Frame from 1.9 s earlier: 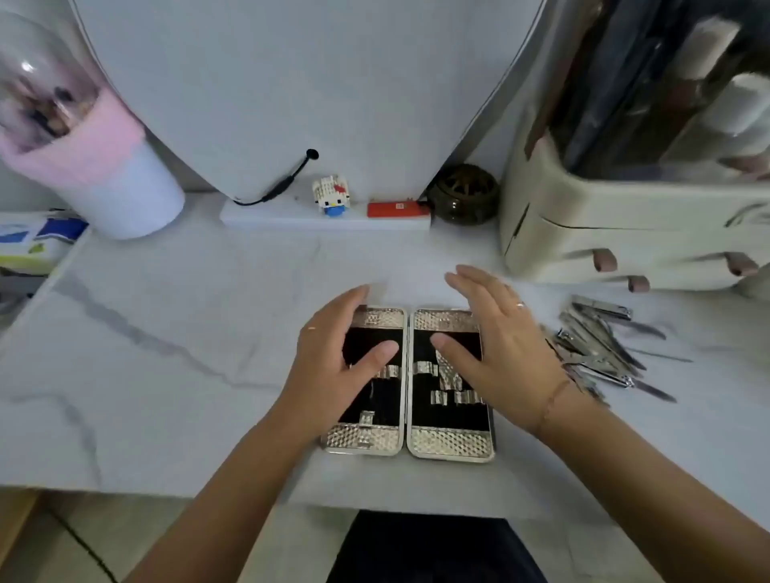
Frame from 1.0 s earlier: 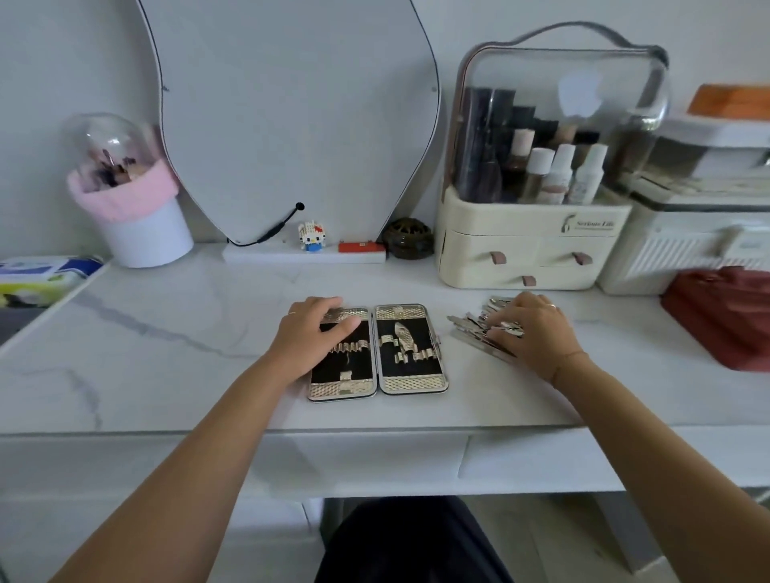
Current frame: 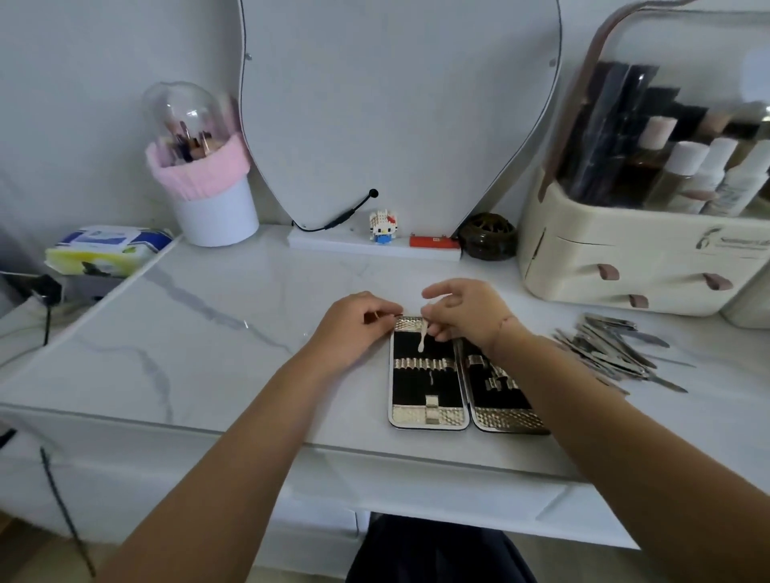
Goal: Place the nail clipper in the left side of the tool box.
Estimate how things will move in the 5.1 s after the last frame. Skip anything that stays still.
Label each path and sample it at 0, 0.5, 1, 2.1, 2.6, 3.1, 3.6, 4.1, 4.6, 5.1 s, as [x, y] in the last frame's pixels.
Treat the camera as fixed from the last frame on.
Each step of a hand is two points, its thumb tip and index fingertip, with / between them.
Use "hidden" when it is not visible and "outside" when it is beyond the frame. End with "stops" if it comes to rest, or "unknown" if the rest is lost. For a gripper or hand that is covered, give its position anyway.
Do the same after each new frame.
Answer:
slim metal tool with spoon tip: [423, 329] [400, 337] [399, 337] [396, 353] stops
right hand: [423, 311]/[423, 297] [399, 321]/[400, 316] [399, 320]/[397, 318] [418, 323]/[393, 326] [420, 322]/[393, 324] [417, 328]/[392, 331] [394, 366]/[400, 342] [391, 373]/[392, 324] [391, 372]/[391, 324] [391, 371]/[391, 331]

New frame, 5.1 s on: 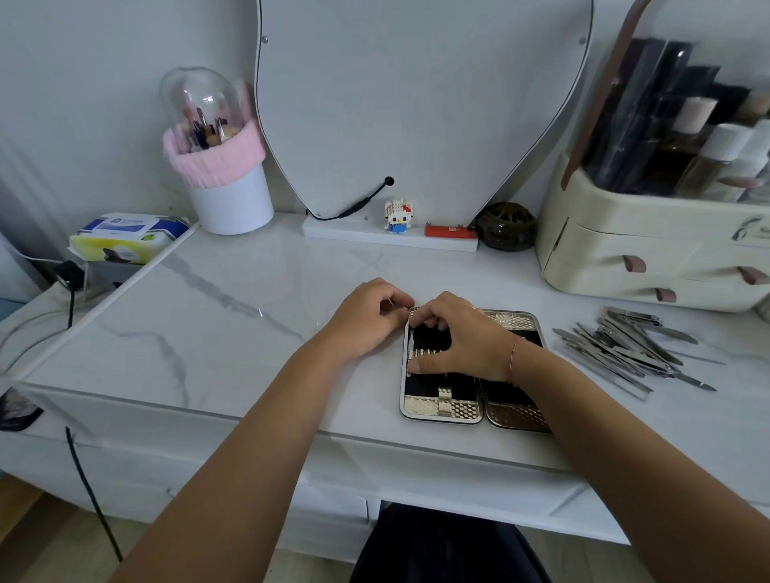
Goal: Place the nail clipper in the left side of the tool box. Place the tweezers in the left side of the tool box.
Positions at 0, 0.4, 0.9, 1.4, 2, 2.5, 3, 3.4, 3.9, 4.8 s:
flat metal tweezers: hidden hidden hidden hidden [593, 313] [580, 306] [610, 294] [587, 296] [601, 284] hidden
left hand: [408, 309]/[415, 305] [412, 309]/[417, 303] [411, 311]/[419, 302] [410, 312]/[420, 303] [410, 312]/[420, 303] [412, 312]/[421, 303] [413, 312]/[424, 304] [564, 289]/[555, 277] [593, 290]/[587, 292] [543, 286]/[543, 292]
right hand: [405, 362]/[406, 321] [407, 361]/[408, 326] [577, 332]/[579, 330] [574, 329]/[581, 337] [598, 287]/[601, 287] [607, 291]/[603, 282] [661, 295]/[648, 288] [627, 292]/[630, 287] [587, 310]/[579, 303] [593, 298]/[591, 306]

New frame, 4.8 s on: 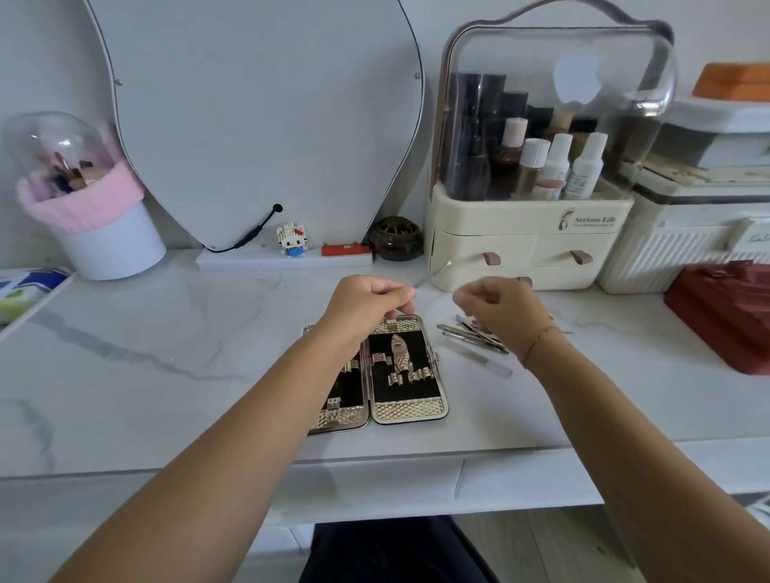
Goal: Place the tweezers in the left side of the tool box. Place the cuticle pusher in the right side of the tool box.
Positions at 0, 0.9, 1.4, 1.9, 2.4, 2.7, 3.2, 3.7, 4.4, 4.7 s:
flat metal tweezers: hidden [342, 337] [338, 357] stops
thin metal pick: hidden hidden hidden hidden hidden hidden [438, 297] [422, 335] [422, 347] [426, 345]
left hand: [412, 289]/[415, 294] [306, 328]/[309, 320] stops
right hand: [455, 294]/[457, 300] [338, 307]/[341, 307] [324, 324]/[328, 321] [330, 323]/[325, 328] [460, 334]/[465, 332] [459, 332]/[464, 336] [434, 303]/[430, 289] [412, 313]/[411, 309] [418, 321]/[416, 317] [424, 317]/[422, 313]

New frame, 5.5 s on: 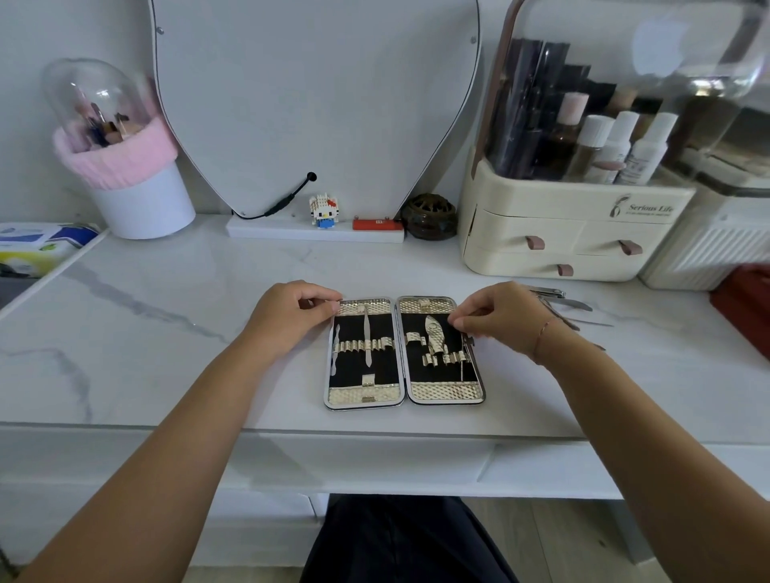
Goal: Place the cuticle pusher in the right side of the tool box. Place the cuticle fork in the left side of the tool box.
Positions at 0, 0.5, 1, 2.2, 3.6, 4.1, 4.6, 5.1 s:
slim metal cuticle fork: hidden hidden hidden [493, 311] [359, 329] [359, 330] [363, 309] [351, 314]
right hand: [454, 322]/[450, 320] [447, 326]/[440, 318] [471, 302]/[462, 296] [487, 300]/[486, 289] [335, 318]/[360, 310] [334, 314]/[361, 313] [345, 294]/[352, 301] [343, 292]/[344, 282]

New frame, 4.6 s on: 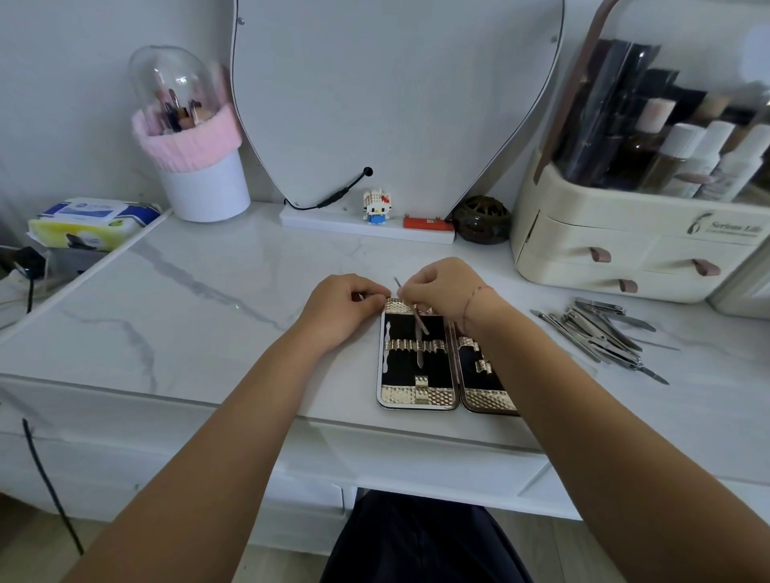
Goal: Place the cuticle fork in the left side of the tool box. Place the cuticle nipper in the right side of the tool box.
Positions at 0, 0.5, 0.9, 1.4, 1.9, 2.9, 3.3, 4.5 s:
slim metal cuticle fork: [413, 308] [399, 312] [395, 326] [393, 341] [393, 351] stops
thin metal rod tool: hidden hidden hidden hidden hidden hidden [499, 319] [489, 362]
right hand: [399, 292]/[404, 299] [396, 289]/[396, 279] [395, 286]/[396, 303] [398, 297]/[407, 316] [402, 301]/[392, 311] [572, 323]/[575, 334] [491, 309]/[487, 285] [477, 318]/[473, 323]

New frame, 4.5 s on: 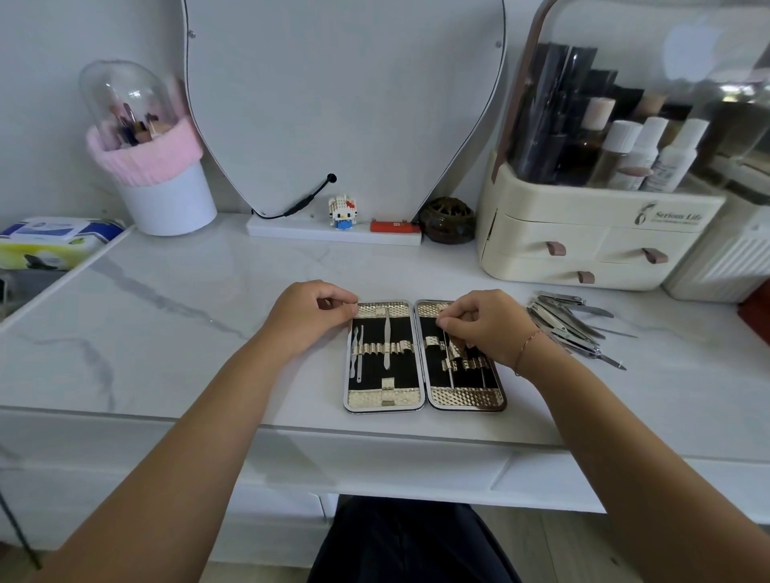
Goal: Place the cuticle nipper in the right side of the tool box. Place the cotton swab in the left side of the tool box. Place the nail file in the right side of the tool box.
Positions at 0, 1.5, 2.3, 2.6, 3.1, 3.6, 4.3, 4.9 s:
flat-tipped metal pusher: hidden [387, 308] [370, 335] [368, 353] stops
slender metal manicure stick: hidden hidden hidden hidden hidden [518, 320] [477, 334] [470, 331]
right hand: [440, 316]/[438, 322] [382, 304]/[379, 271] [368, 304]/[366, 300] [361, 297]/[373, 320] [445, 288]/[442, 292] [519, 321]/[525, 334] [468, 318]/[470, 318] [466, 323]/[461, 302]

